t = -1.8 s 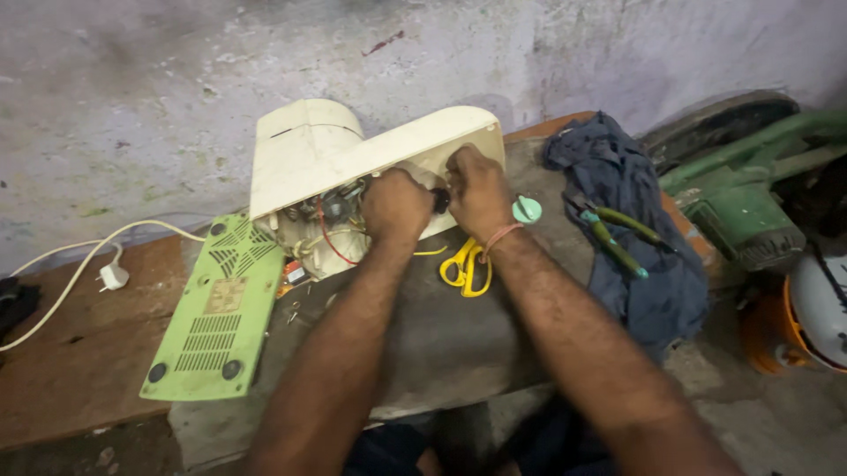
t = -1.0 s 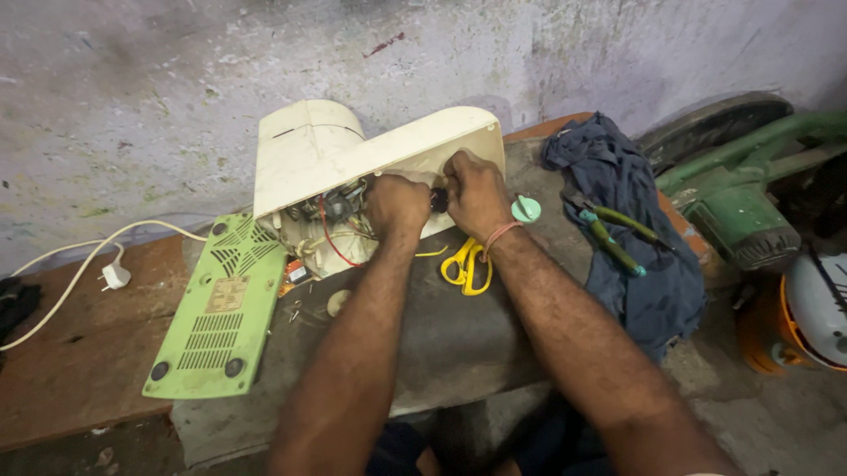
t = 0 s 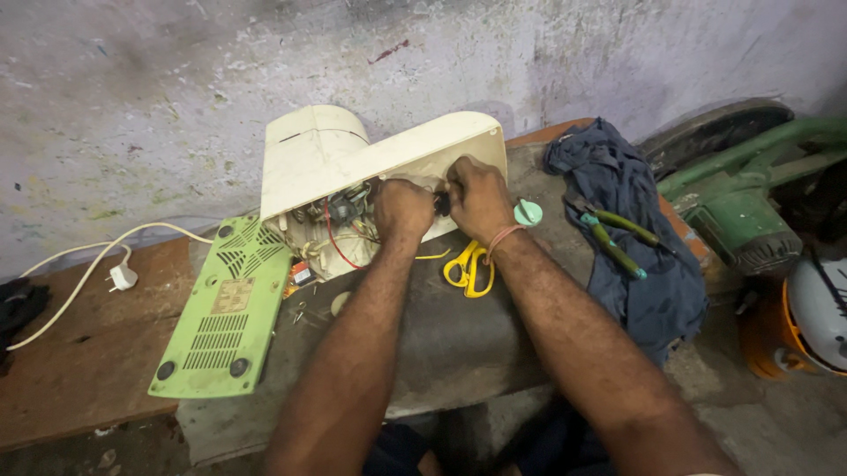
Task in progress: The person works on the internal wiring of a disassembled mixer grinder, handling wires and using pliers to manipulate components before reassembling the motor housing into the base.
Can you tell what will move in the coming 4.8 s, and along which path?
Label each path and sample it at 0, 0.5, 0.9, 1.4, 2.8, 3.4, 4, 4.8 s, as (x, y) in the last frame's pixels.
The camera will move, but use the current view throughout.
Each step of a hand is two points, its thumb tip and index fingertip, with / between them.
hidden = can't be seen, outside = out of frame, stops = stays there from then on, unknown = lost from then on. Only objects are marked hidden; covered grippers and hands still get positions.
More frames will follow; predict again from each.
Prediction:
short yellow wire: (434, 255) (434, 255) (434, 255) (434, 255) (436, 254) (426, 188) (406, 207) (409, 209)
left hand: (423, 188)/(419, 193) (423, 188)/(418, 188) (427, 183)/(421, 185) (447, 186)/(431, 182) (419, 257)/(418, 246) (416, 196)/(418, 186) (418, 282)/(416, 262) (414, 278)/(409, 271)
right hand: (455, 186)/(456, 177) (447, 186)/(455, 176) (448, 184)/(455, 174) (455, 185)/(456, 175) (452, 173)/(451, 167) (438, 188)/(435, 182) stops

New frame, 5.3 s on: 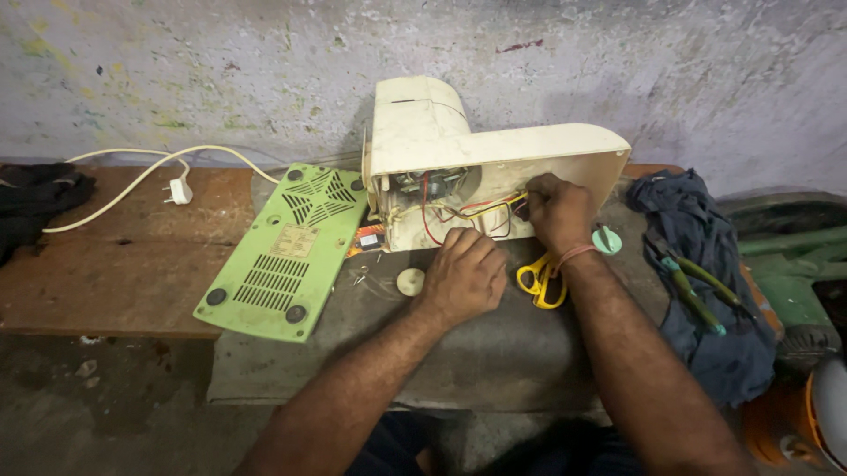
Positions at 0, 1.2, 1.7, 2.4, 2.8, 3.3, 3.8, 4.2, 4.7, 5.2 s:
small black component with wire leads: hidden hidden hidden (485, 256) (458, 232) (425, 203) (302, 220) (506, 222) (499, 220) (504, 224)
left hand: (501, 272)/(502, 260) (500, 268)/(499, 259) (503, 268)/(504, 257) (444, 241)/(446, 224) (511, 278)/(511, 248) (433, 222)/(446, 183) (316, 197)/(331, 190) (526, 234)/(526, 231) (498, 225)/(496, 219) (502, 232)/(501, 217)
right hand: (533, 193)/(531, 187) (537, 198)/(535, 194) (537, 196)/(536, 197) (539, 195)/(540, 189) (545, 195)/(546, 187) (547, 194)/(548, 187) (548, 193)/(549, 185) (544, 194)/(548, 185) (512, 218)/(518, 197) (515, 211)/(513, 215)

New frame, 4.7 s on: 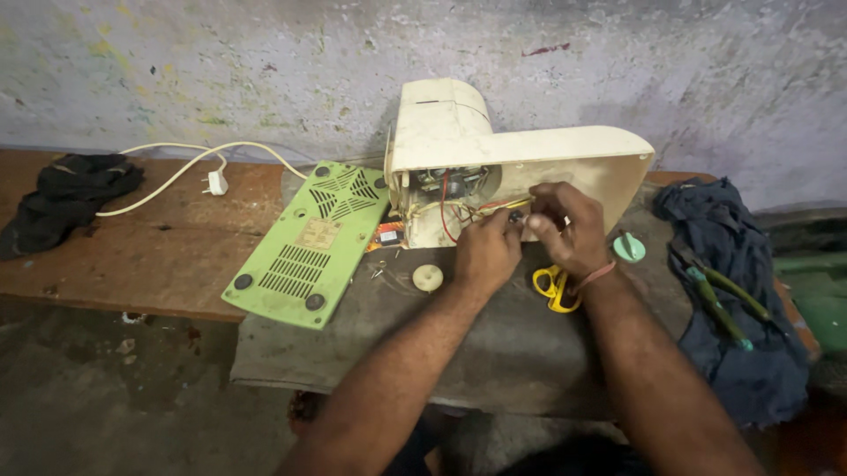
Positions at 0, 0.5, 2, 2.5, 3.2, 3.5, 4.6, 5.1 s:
small black component with wire leads: (516, 218) (521, 223) (517, 226) (519, 230) (520, 233) (523, 235) (533, 244) (532, 244)
left hand: (516, 225)/(514, 219) (518, 231)/(518, 216) (508, 220)/(507, 223) (511, 226)/(514, 214) (515, 229)/(520, 225) (517, 239)/(518, 236) (529, 246)/(531, 248) (527, 247)/(530, 251)
right hand: (529, 216)/(536, 196) (532, 210)/(530, 214) (522, 229)/(519, 222) (527, 224)/(523, 223) (527, 230)/(528, 228) (535, 243)/(534, 238) (547, 249)/(547, 251) (543, 251)/(550, 252)

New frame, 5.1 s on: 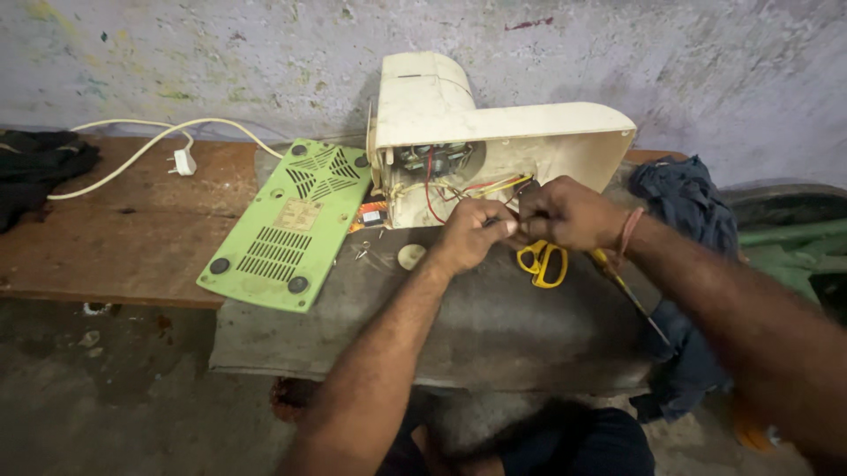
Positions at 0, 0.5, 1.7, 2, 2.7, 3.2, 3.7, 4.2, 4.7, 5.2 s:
yellow-handled screwdriver: (621, 283) (621, 283) (621, 283) (621, 283) (621, 283) (621, 283) (621, 283) (621, 283) (592, 247) (576, 219)
small black component with wire leads: (517, 223) (517, 226) (518, 226) (523, 225) (514, 227) (513, 227) (511, 228) (494, 230) stops
left hand: (513, 226)/(516, 230) (512, 220)/(517, 225) (517, 217)/(522, 226) (518, 226)/(516, 239) (515, 224)/(515, 236) (514, 223)/(513, 237) (512, 222)/(516, 231) (497, 202)/(508, 214) (501, 211)/(510, 213) (503, 214)/(506, 216)
right hand: (528, 230)/(536, 231) (528, 226)/(525, 234) (525, 225)/(523, 232) (528, 235)/(534, 233) (527, 230)/(530, 230) (531, 233)/(532, 232) (529, 232)/(526, 234) (593, 256)/(615, 227) (597, 248)/(612, 246) (612, 250)/(638, 231)

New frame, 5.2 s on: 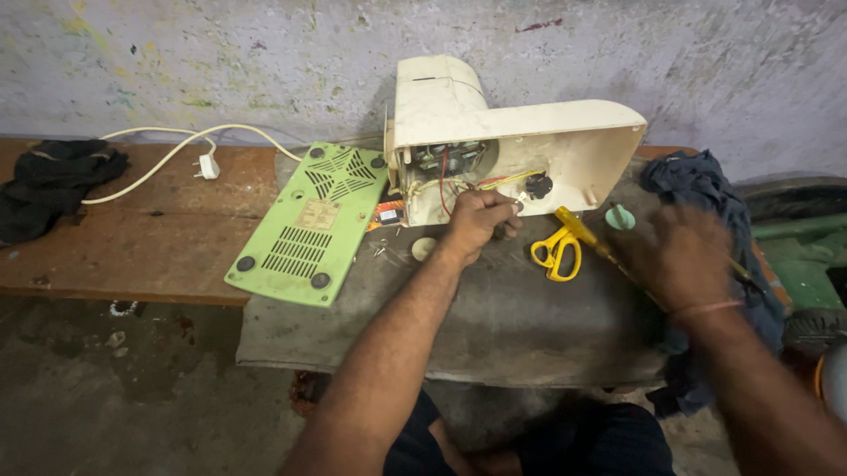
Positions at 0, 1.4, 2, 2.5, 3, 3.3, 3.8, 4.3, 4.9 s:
green-handled pliers: (725, 264) (739, 231) (641, 204) (581, 238) (571, 222) (569, 220) (566, 218) (567, 225) (572, 227)
small black component with wire leads: (508, 225) (521, 220) (517, 219) (518, 217) (518, 219) (524, 214) (528, 210) (553, 195) (560, 195)
left hand: (515, 208)/(517, 210) (527, 210)/(529, 211) (521, 211)/(524, 209) (525, 203)/(525, 203) (525, 209)/(528, 205) (527, 214)/(529, 211) (549, 228)/(529, 205) (550, 225)/(521, 224) (530, 211)/(531, 204)
right hand: (623, 242)/(649, 223) (721, 258)/(738, 245) (673, 244)/(629, 228) (571, 284)/(580, 268) (568, 272)/(569, 242) (561, 264)/(573, 255) (556, 259)/(558, 254) (555, 274)/(553, 264) (554, 274)/(557, 261)

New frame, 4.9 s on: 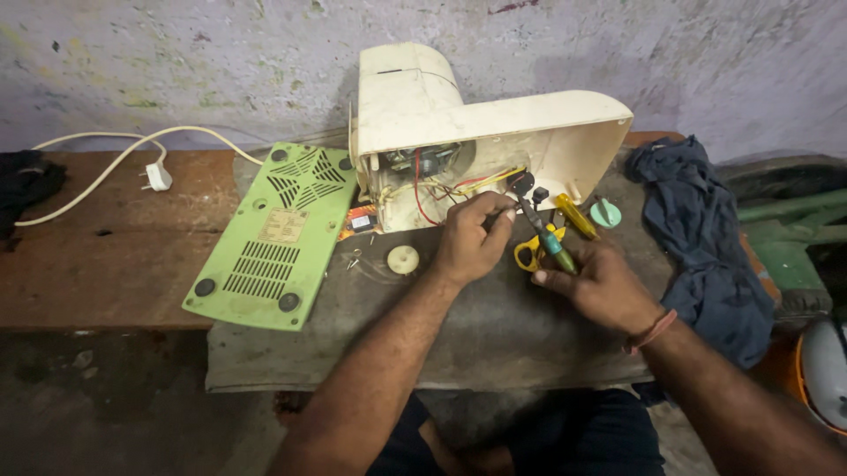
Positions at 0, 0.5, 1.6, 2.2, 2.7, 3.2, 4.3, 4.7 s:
green-handled pliers: (551, 245) (550, 243) (563, 248) (570, 249) (573, 250) (572, 249) (554, 261) (555, 261)
small black component with wire leads: (540, 194) (540, 194) (568, 198) (568, 198) (568, 198) (568, 198) (548, 205) (549, 206)
left hand: (508, 212)/(509, 203) (509, 210)/(511, 199) (519, 209)/(495, 211) (499, 215)/(510, 186) (509, 216)/(515, 194) (521, 228)/(516, 199) (519, 222)/(517, 219) (518, 223)/(517, 215)
right hand: (537, 277)/(540, 263) (538, 276)/(547, 259) (550, 270)/(547, 261) (556, 277)/(554, 282) (558, 277)/(555, 281) (557, 277)/(553, 281) (541, 295)/(541, 297) (548, 302)/(544, 263)

